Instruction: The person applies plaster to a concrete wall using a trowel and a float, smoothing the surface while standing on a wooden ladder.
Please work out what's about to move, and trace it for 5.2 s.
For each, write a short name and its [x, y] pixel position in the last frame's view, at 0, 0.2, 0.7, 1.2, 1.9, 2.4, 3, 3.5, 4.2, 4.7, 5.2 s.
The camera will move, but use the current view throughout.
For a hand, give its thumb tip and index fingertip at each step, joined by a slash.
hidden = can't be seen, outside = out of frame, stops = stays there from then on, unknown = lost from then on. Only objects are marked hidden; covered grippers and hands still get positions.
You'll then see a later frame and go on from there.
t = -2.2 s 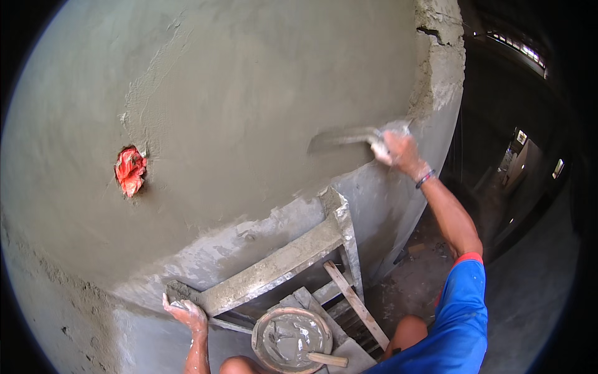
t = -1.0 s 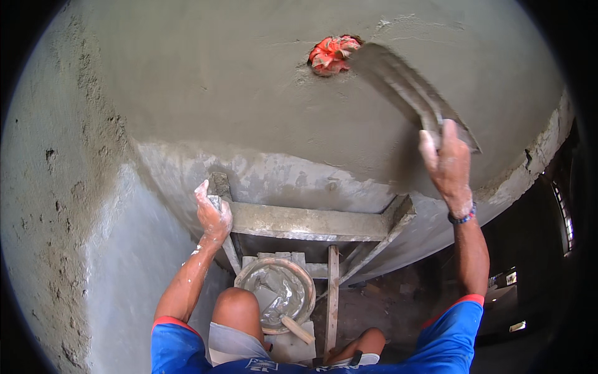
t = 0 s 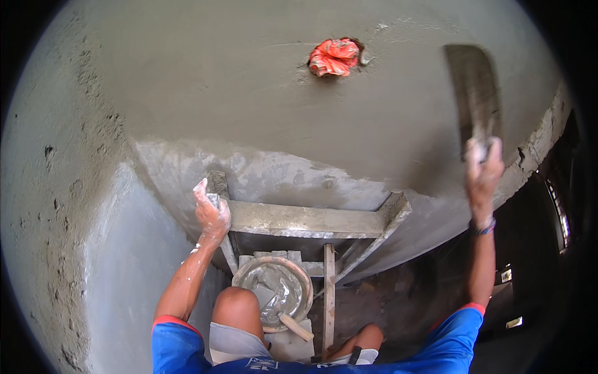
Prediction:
long rectangular plastering trowel: [477, 101] [351, 173] [391, 129] [428, 104] [445, 122] [362, 149] [335, 139] [311, 99] [343, 143] [297, 96] [338, 191]
left hand: [218, 200]/[202, 180] [226, 200]/[210, 180] [223, 202]/[208, 181] [223, 200]/[208, 180] [227, 199]/[210, 179] [225, 200]/[210, 179] [225, 200]/[209, 179] [225, 201]/[210, 180] [226, 201]/[209, 180] [229, 196]/[212, 180] [232, 194]/[215, 178]
right hand: [469, 140]/[477, 146] [354, 197]/[367, 198] [388, 158]/[405, 158] [421, 132]/[421, 141] [452, 145]/[458, 139] [376, 167]/[388, 156] [343, 156]/[354, 146] [335, 131]/[351, 123] [357, 157]/[365, 146] [328, 126]/[345, 116] [344, 203]/[352, 194]

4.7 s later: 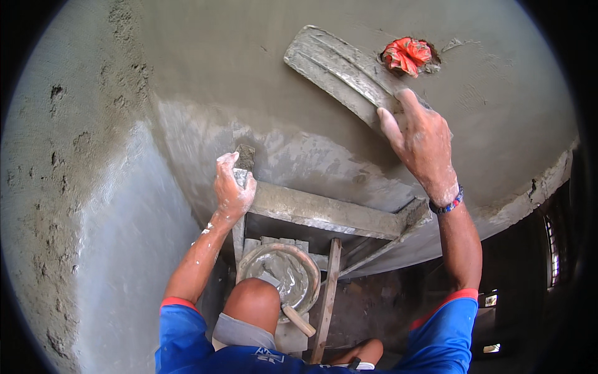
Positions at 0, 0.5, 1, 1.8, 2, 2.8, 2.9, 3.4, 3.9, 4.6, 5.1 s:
long rectangular plastering trowel: [353, 79] [366, 186] [384, 185] [409, 196] [451, 119] [468, 109] [502, 89] [454, 129] [528, 100] [453, 156] [544, 141]
left hand: [247, 174]/[233, 154] [250, 172]/[236, 153] [245, 174]/[232, 155] [237, 173]/[225, 153] [237, 173]/[226, 153] [233, 173]/[222, 153] [235, 174]/[224, 153] [237, 177]/[226, 156] [236, 173]/[225, 153] [233, 172]/[222, 151] [231, 173]/[220, 152]
right hand: [381, 118]/[399, 112] [371, 199]/[381, 191] [387, 192]/[393, 185] [413, 206]/[420, 199] [476, 150]/[484, 139] [484, 146]/[492, 137] [514, 119]/[518, 114] [467, 146]/[475, 139] [538, 116]/[535, 114] [462, 178]/[467, 167] [549, 144]/[545, 147]

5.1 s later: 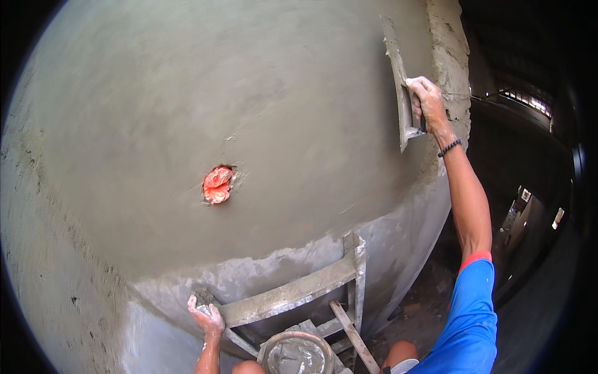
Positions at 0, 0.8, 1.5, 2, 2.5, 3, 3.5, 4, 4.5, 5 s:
long rectangular plastering trowel: [399, 82] [390, 76] [413, 89] [376, 151] [363, 144] [351, 171] [393, 95] [306, 191] [291, 108] [295, 167]
right hand: [405, 78]/[405, 85] [396, 71]/[396, 78] [413, 92]/[413, 99] [383, 149]/[387, 149] [373, 144]/[379, 143] [361, 180]/[371, 174] [399, 97]/[401, 101] [330, 201]/[337, 190] [311, 110]/[322, 100] [324, 174]/[329, 161]

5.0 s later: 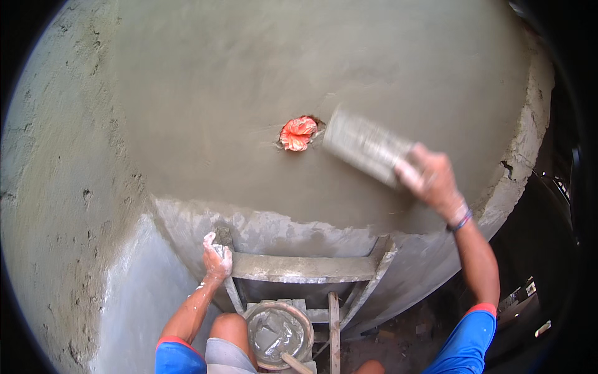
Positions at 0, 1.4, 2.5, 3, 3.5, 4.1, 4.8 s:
long rectangular plastering trowel: [376, 151] [250, 145] [251, 139] [242, 152] [266, 170] [293, 217] [362, 236]
left hand: [225, 249]/[212, 234] [234, 249]/[219, 235] [234, 249]/[220, 235] [237, 247]/[221, 234] [238, 249]/[223, 235] [234, 249]/[219, 235] [232, 249]/[218, 234]
right hand: [399, 170]/[407, 161] [252, 171]/[266, 147] [240, 159]/[260, 137] [247, 175]/[260, 151] [278, 196]/[281, 169] [300, 229]/[292, 209] [367, 245]/[355, 233]

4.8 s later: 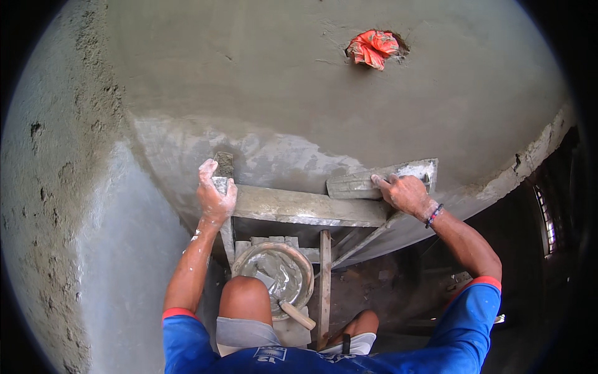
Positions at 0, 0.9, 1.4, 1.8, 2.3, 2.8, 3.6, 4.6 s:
long rectangular plastering trowel: [383, 180] [437, 164] [392, 169] [370, 107] [421, 137] [377, 148] [330, 121] [437, 159]
left hand: [228, 181]/[214, 163] [217, 181]/[202, 162] [213, 179]/[195, 157] [210, 181]/[192, 160] [211, 180]/[194, 160] stops
right hand: [387, 191]/[376, 175] [445, 181]/[454, 162] [407, 176]/[401, 172] [356, 136]/[373, 126] [426, 142]/[423, 138] [371, 180]/[381, 160] [317, 153]/[339, 138] [441, 167]/[439, 164]

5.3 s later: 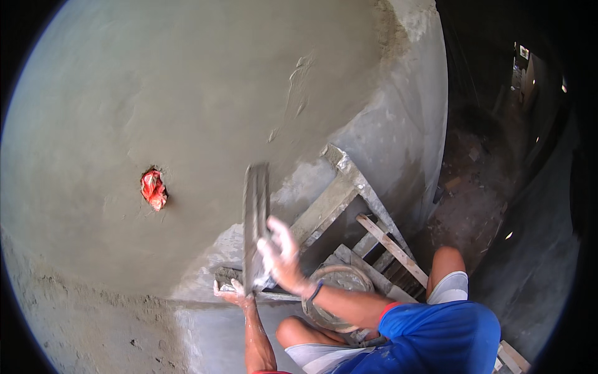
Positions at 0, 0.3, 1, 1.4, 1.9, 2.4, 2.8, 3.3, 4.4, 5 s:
long rectangular plastering trowel: [256, 229] [315, 103] [308, 42] [337, 106] [366, 112] [330, 86] [351, 91] [311, 61] [356, 98] [340, 80]
right hand: [262, 238]/[269, 220] [324, 96]/[326, 94] [324, 40]/[319, 19] [352, 107]/[337, 96] [381, 112]/[363, 102] [339, 87]/[322, 85] [363, 92]/[349, 90] [331, 57]/[308, 48] [367, 104]/[360, 89] [359, 81]/[353, 65]

